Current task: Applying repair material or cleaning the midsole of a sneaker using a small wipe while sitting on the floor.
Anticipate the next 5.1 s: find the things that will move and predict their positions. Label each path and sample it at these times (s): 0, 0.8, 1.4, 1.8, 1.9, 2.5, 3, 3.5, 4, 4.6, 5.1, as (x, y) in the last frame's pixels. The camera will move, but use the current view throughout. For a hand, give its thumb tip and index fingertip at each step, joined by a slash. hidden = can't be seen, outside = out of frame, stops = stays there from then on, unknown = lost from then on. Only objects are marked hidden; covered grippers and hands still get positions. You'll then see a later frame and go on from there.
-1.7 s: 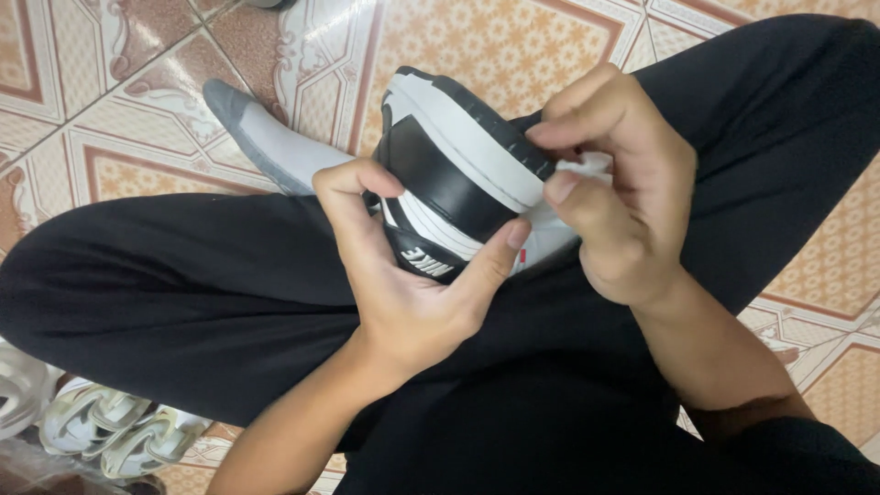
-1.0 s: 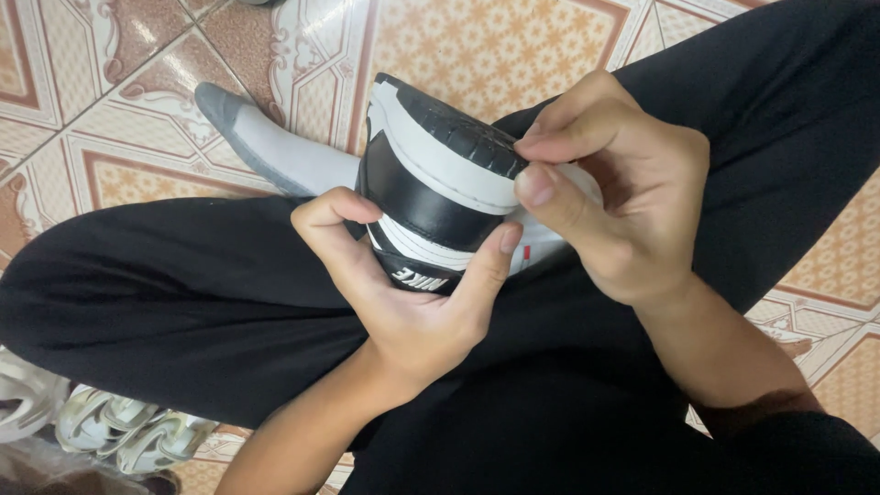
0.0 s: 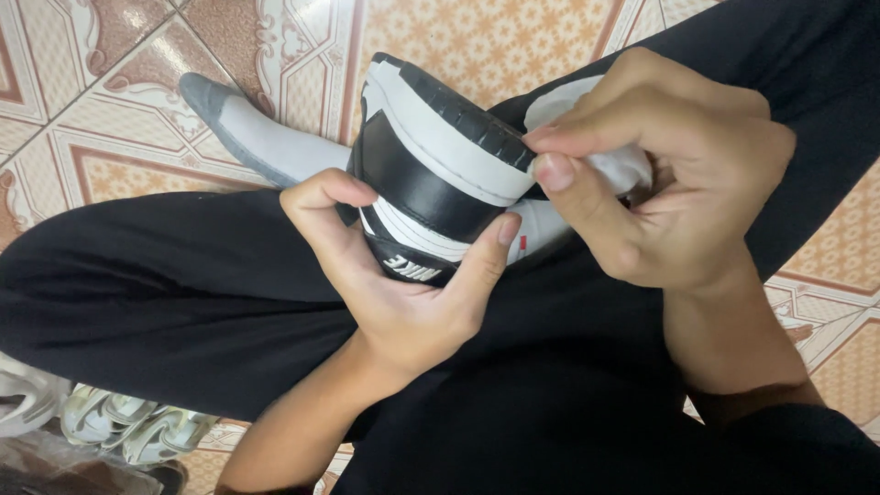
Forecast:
black and white Nike sneaker: (436, 170) (449, 172) (445, 173) (448, 172) (451, 171) (464, 169) (471, 173) (472, 175) (472, 174) (462, 180) (460, 182)
small white wipe: (619, 168) (628, 157) (643, 186) (646, 189) (644, 180) (624, 160) (624, 171) (628, 166) (620, 172) (612, 177) (608, 176)
left hand: (494, 226)/(369, 192) (493, 234)/(379, 182) (497, 234)/(392, 187) (499, 234)/(392, 187) (500, 235)/(395, 187) (509, 238)/(405, 184) (512, 250)/(415, 188) (507, 254)/(419, 186) (507, 249)/(418, 182) (490, 257)/(410, 169) (485, 259)/(408, 168)
right hand: (531, 157)/(547, 147) (556, 153)/(559, 147) (547, 186)/(577, 168) (549, 198)/(584, 187) (553, 199)/(587, 180) (564, 194)/(550, 116) (574, 228)/(570, 106) (576, 221)/(583, 154) (548, 225)/(582, 172) (550, 230)/(571, 187) (558, 225)/(582, 182)

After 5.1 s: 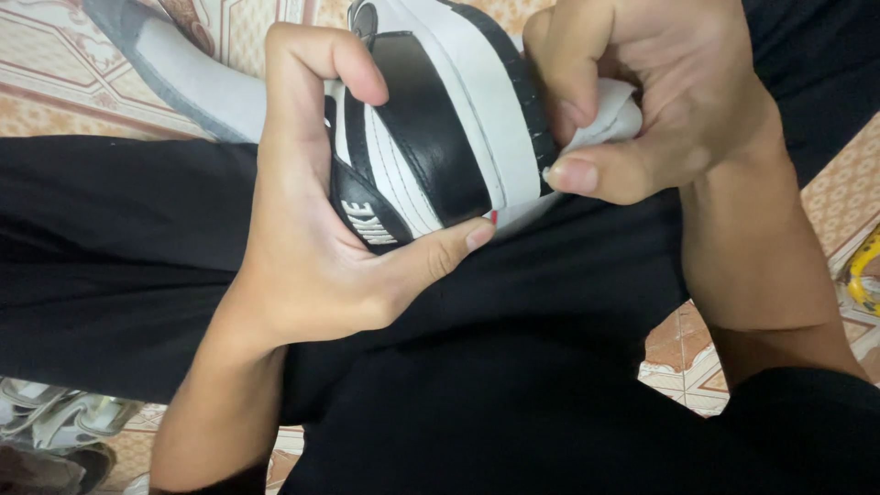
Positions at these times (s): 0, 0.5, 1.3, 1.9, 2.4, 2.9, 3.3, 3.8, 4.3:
small white wipe: (608, 117) (607, 118) (601, 112) (604, 94) (638, 118) (680, 75) (685, 87) (638, 223) (609, 174)
left hand: (470, 219)/(371, 95) (468, 214)/(371, 92) (469, 214)/(375, 88) (469, 215)/(369, 85) (472, 217)/(368, 90) (496, 247)/(434, 159) (491, 238)/(416, 171) (492, 223)/(411, 164) (498, 243)/(412, 135)
right hand: (547, 179)/(578, 125) (541, 182)/(576, 129) (553, 183)/(565, 131) (570, 154)/(570, 85) (591, 174)/(636, 92) (663, 107)/(653, 39) (682, 115)/(660, 58) (633, 229)/(650, 197) (528, 234)/(565, 176)

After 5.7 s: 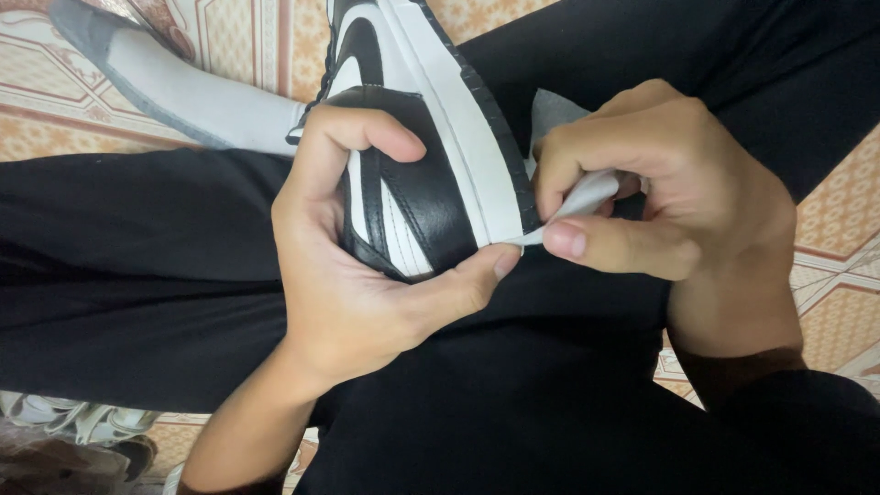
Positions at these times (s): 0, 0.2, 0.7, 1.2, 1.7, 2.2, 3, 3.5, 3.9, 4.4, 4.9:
black and white Nike sneaker: (419, 144) (415, 144) (410, 143) (402, 144) (396, 138) (395, 139) (397, 139) (397, 136) (391, 132) stops
small white wipe: (583, 199) (580, 194) (572, 212) (555, 218) (552, 222) (548, 210) stops
left hand: (495, 259)/(403, 156) (497, 254)/(402, 152) (488, 249)/(392, 146) (485, 250)/(384, 151) (476, 231)/(381, 135) (473, 221)/(375, 136) (469, 222)/(361, 149) (466, 224)/(359, 147) (458, 220)/(352, 136) (460, 214)/(361, 136) (449, 216)/(344, 134)
right hand: (553, 242)/(569, 234) (546, 244)/(570, 230) (526, 246)/(550, 230) (522, 247)/(538, 236) (515, 239)/(526, 232) (512, 223)/(520, 219) (520, 234)/(526, 221) (501, 246)/(521, 219) (508, 234)/(523, 221) (513, 210)/(523, 200) (510, 218)/(519, 206)

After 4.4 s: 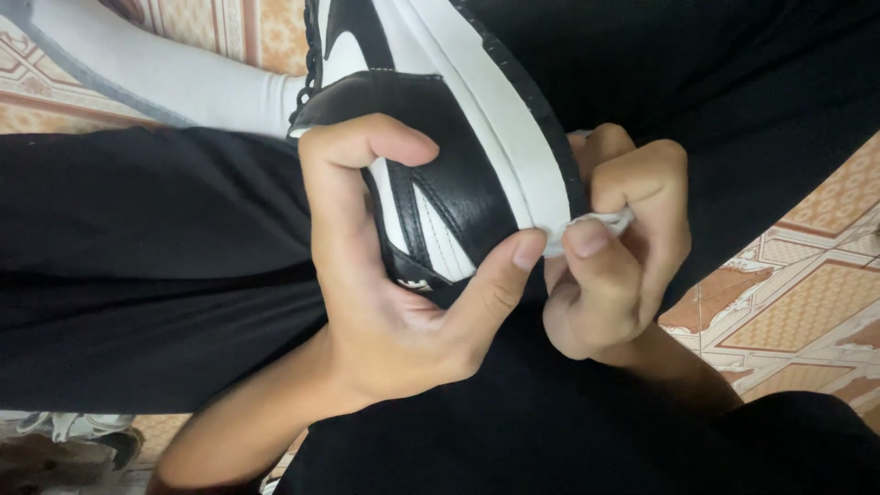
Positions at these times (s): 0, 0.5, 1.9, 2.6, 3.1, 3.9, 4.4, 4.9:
black and white Nike sneaker: (440, 143) (441, 141) (431, 142) (430, 142) (424, 155) (430, 167) (431, 196) (335, 275)
small white wipe: (605, 223) (610, 225) (597, 223) (593, 218) (590, 231) (595, 212) (621, 229) (712, 275)
left hand: (519, 233)/(413, 149) (507, 237)/(395, 149) (502, 229)/(386, 147) (498, 236)/(378, 147) (489, 246)/(362, 140) (493, 255)/(361, 130) (489, 266)/(339, 150) (171, 349)/(99, 246)
right hand: (578, 227)/(585, 213) (572, 235)/(580, 219) (561, 223)/(591, 181) (542, 224)/(579, 180) (544, 243)/(574, 193) (554, 222)/(567, 188) (591, 245)/(584, 221) (674, 269)/(683, 248)

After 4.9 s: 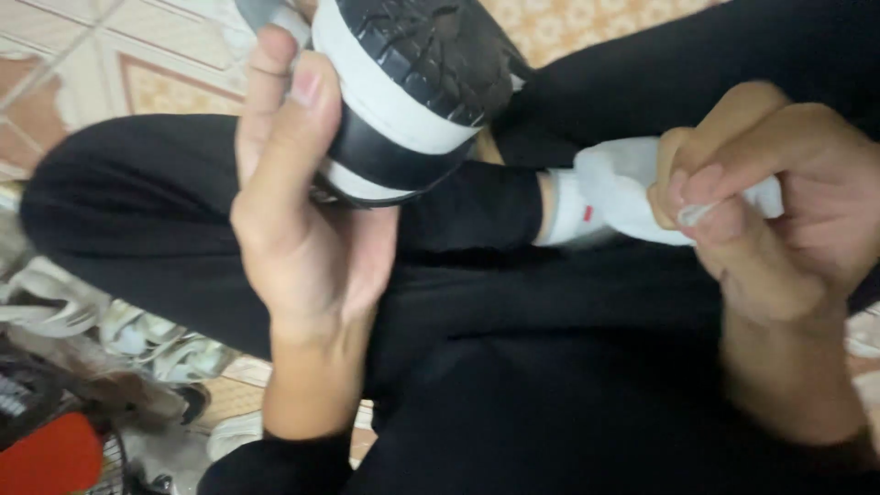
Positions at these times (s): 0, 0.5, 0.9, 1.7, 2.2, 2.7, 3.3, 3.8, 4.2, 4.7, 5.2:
black and white Nike sneaker: (413, 94) (390, 60) (395, 57) (339, 47) (391, 65) (403, 52) (403, 37) (394, 37) (397, 50) (406, 52) (403, 54)
small white wipe: (736, 203) (620, 117) (579, 120) (628, 63) (609, 77) (578, 98) (543, 87) (533, 99) (542, 103) (532, 115) (545, 118)
left hand: (316, 92)/(302, 28) (274, 82)/(290, 21) (277, 84)/(273, 25) (463, 48)/outside (487, 90)/(437, 43) (495, 93)/(473, 101) (477, 108)/(445, 117) (483, 114)/(453, 118) (496, 115)/(461, 121) (501, 119)/(464, 137) (519, 116)/(476, 134)
right hand: (700, 200)/(707, 175) (573, 135)/(586, 113) (531, 103)/(556, 100) (521, 33)/(562, 12) (529, 46)/(554, 27) (518, 100)/(544, 63) (518, 67)/(538, 55) (522, 64)/(538, 64) (529, 65)/(544, 64) (524, 95)/(555, 86) (525, 90)/(564, 104)

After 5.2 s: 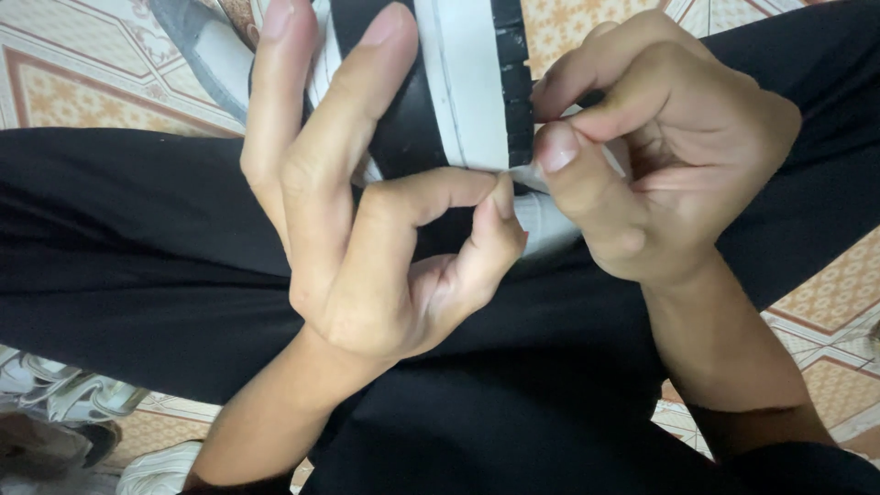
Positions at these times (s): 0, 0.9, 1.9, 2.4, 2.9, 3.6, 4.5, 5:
black and white Nike sneaker: (419, 89) (401, 85) (415, 97) (401, 90) (402, 91) (403, 97) (401, 99) (395, 105)
small white wipe: (557, 162) (561, 149) (554, 169) (541, 161) (531, 165) (544, 175) (532, 164) (528, 176)
left hand: (532, 158)/(492, 174) (545, 163)/(506, 177) (522, 170)/(486, 182) (492, 171)/(473, 175) (488, 183)/(477, 191) (472, 203)/(459, 210) (494, 192)/(481, 198) (490, 199)/(477, 204)
right hand: (536, 132)/(573, 149) (526, 127)/(571, 142) (540, 140)/(573, 146) (524, 130)/(571, 144) (519, 141)/(566, 150) (491, 164)/(537, 162) (506, 146)/(564, 153) (521, 155)/(572, 155)

